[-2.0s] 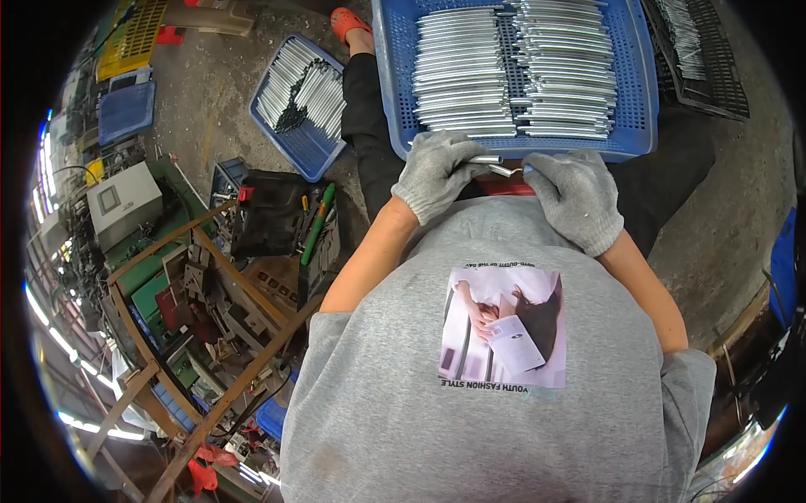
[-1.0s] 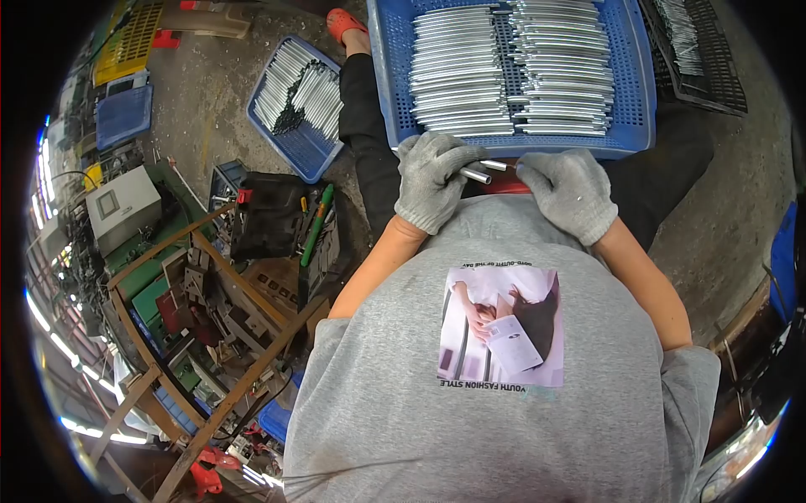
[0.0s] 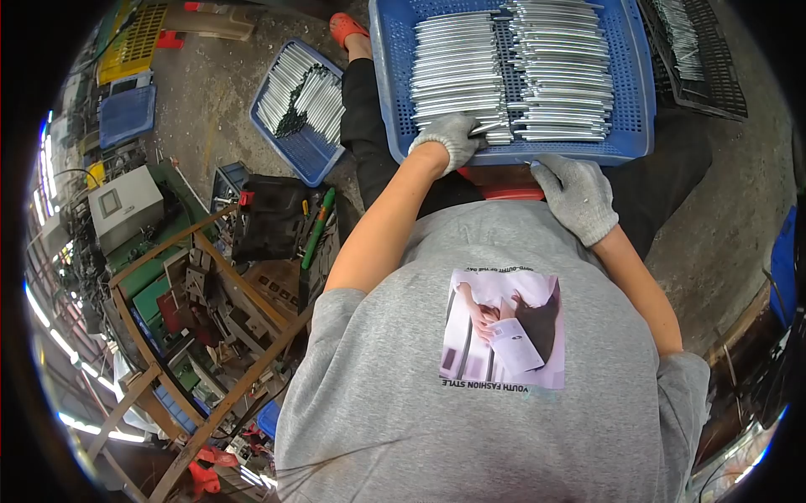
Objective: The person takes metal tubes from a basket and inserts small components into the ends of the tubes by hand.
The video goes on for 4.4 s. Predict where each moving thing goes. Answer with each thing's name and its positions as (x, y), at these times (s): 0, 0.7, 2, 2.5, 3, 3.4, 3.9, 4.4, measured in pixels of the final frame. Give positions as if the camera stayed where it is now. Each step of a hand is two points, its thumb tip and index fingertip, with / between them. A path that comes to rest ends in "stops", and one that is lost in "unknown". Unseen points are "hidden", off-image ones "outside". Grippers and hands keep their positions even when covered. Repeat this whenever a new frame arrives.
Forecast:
bunch of silver metal tubes: (480, 130) (475, 154) (474, 174) (481, 130) (482, 129) (482, 136) (479, 153) (476, 166)
small blue metal-tipped hand tool: (533, 163) (529, 165) (518, 177) (543, 154) (536, 161) (539, 159) (528, 166) (528, 164)
left hand: (475, 141)/(468, 141) (462, 158)/(477, 144) (468, 172)/(486, 157) (471, 138)/(468, 135) (475, 142)/(469, 139) (471, 147)/(476, 140) (469, 159)/(482, 144) (467, 172)/(486, 153)
right hand: (540, 170)/(541, 163) (538, 167)/(536, 166) (525, 184)/(520, 178) (550, 162)/(550, 155) (544, 169)/(544, 160) (544, 167)/(544, 158) (535, 170)/(534, 161) (534, 173)/(534, 168)

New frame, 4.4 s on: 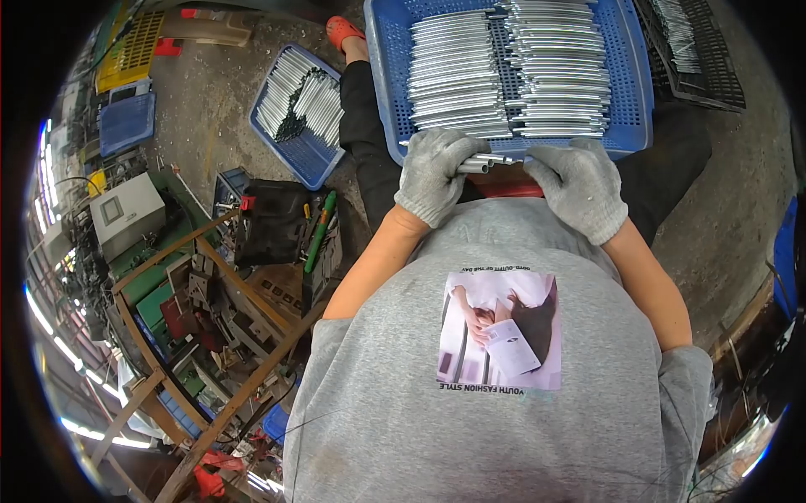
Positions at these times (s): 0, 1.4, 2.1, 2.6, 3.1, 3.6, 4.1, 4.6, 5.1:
bunch of silver metal tubes: (475, 163) (473, 107) (469, 155) (465, 168) (466, 174) (464, 154) (474, 112) (465, 131) (462, 157)
small blue metal-tipped hand tool: (526, 160) (529, 158) (521, 165) (516, 174) (516, 168) (518, 152) (531, 162) (528, 156) (521, 161)
left hand: (466, 170)/(485, 150) (448, 121)/(455, 110) (453, 165)/(472, 147) (459, 170)/(475, 154) (459, 174)/(476, 157) (462, 157)/(471, 141) (459, 126)/(460, 114) (448, 143)/(468, 129) (449, 163)/(477, 146)
right hand: (533, 169)/(533, 164) (534, 166)/(534, 159) (530, 171)/(529, 162) (525, 181)/(521, 174) (525, 179)/(520, 174) (525, 164)/(521, 161) (537, 167)/(536, 162) (533, 163)/(534, 155) (527, 166)/(527, 155)

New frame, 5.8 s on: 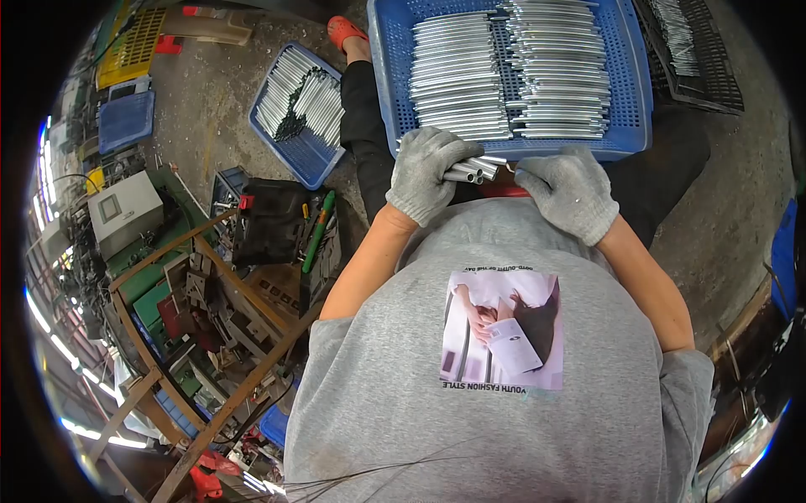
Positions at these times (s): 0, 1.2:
bunch of silver metal tubes: (469, 170) (475, 120)
small blue metal-tipped hand tool: (516, 172) (537, 148)
left hand: (470, 170)/(478, 155) (458, 132)/(463, 124)
right hand: (529, 172)/(525, 169) (541, 154)/(544, 151)

